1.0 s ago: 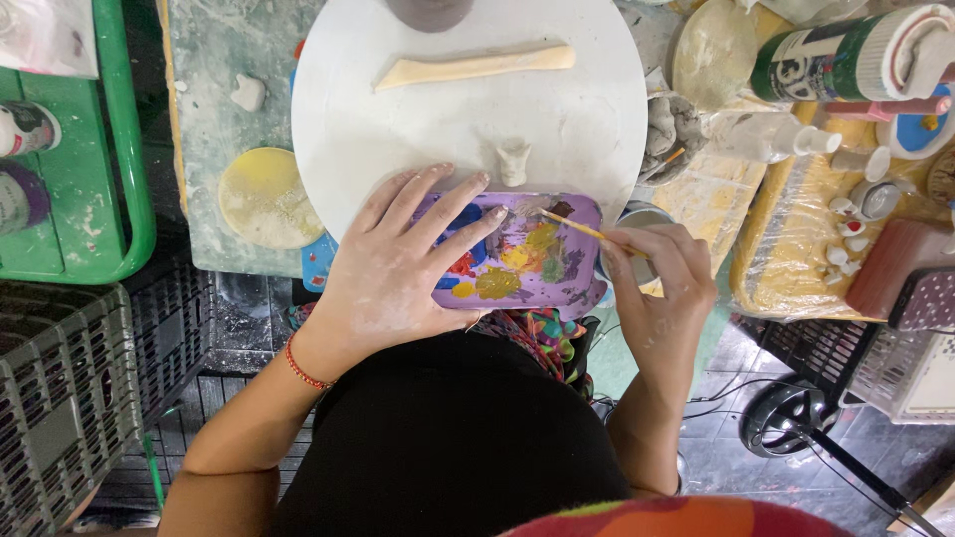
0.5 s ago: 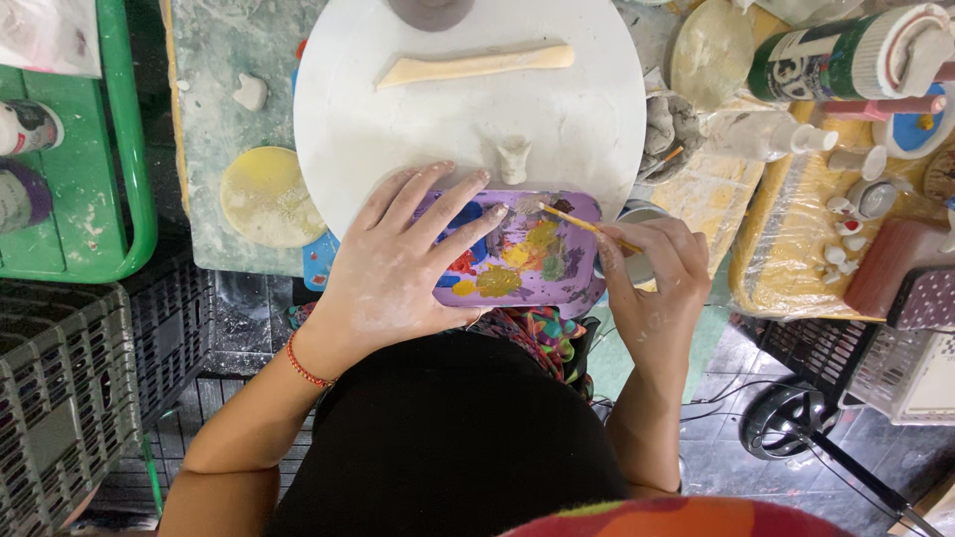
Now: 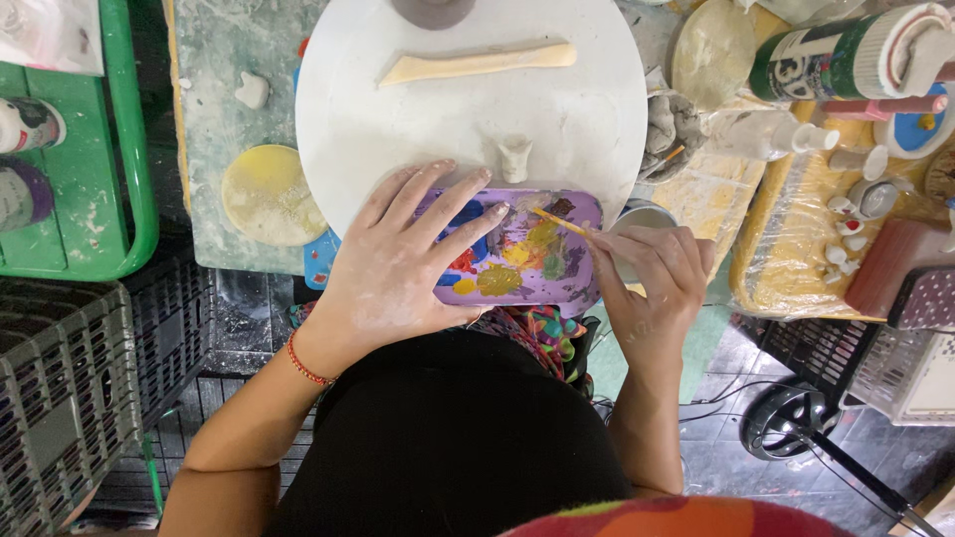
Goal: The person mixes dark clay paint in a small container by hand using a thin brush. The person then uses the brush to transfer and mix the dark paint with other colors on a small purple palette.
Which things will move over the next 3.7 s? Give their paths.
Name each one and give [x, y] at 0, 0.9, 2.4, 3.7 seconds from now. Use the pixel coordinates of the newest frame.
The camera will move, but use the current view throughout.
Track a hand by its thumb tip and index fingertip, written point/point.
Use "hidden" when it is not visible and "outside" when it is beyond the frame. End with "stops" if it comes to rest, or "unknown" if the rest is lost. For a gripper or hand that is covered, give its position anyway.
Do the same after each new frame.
thin yellow paintbrush: [585, 233] [541, 263] [477, 245] [520, 266]
left hand: [483, 308]/[496, 211] [528, 298]/[539, 253] [481, 260]/[484, 241] [509, 292]/[520, 260]
right hand: [591, 244]/[599, 238] [561, 278]/[554, 266] [621, 341]/[692, 294] [647, 361]/[718, 326]

